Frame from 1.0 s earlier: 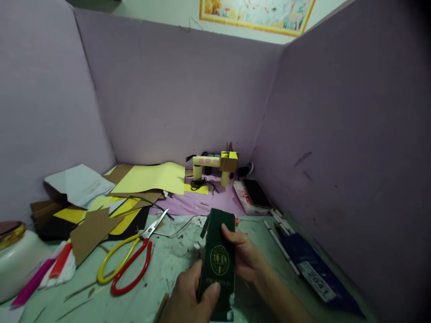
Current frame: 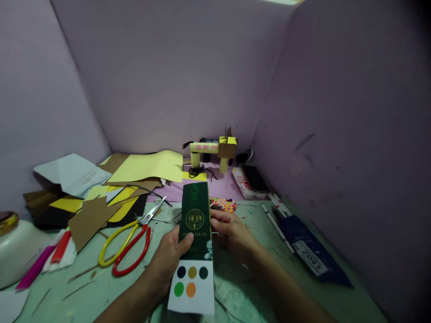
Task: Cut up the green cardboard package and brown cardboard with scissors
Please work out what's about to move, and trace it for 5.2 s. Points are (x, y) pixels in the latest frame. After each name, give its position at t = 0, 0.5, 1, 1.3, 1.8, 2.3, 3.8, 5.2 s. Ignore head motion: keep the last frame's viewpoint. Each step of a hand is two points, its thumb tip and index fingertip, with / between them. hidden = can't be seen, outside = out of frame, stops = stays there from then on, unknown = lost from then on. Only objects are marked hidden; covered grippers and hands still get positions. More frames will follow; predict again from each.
green cardboard panel with colored dots on white end: (194, 244) (175, 241) (198, 251) (205, 255) (204, 278) (208, 289) stops
folded green cardboard piece with brown inside and barcode: hidden hidden hidden (188, 220) (174, 196) (209, 208) (214, 249) (210, 249)
dark green cardboard strip with gold lettering: hidden hidden hidden (188, 278) (177, 240) (182, 249) hidden hidden
left hand: (201, 233)/(201, 226) (195, 231)/(200, 224) (211, 238)/(210, 232) (193, 223)/(195, 229) (170, 217)/(169, 203) (174, 234)/(191, 213) (198, 283)/(200, 224) (197, 283)/(195, 223)
right hand: (207, 222)/(199, 215) (214, 226)/(203, 213) (203, 226)/(205, 218) (206, 223)/(205, 220) (203, 239)/(196, 221) (222, 217)/(222, 194) (227, 283)/(212, 226) (229, 285)/(215, 223)

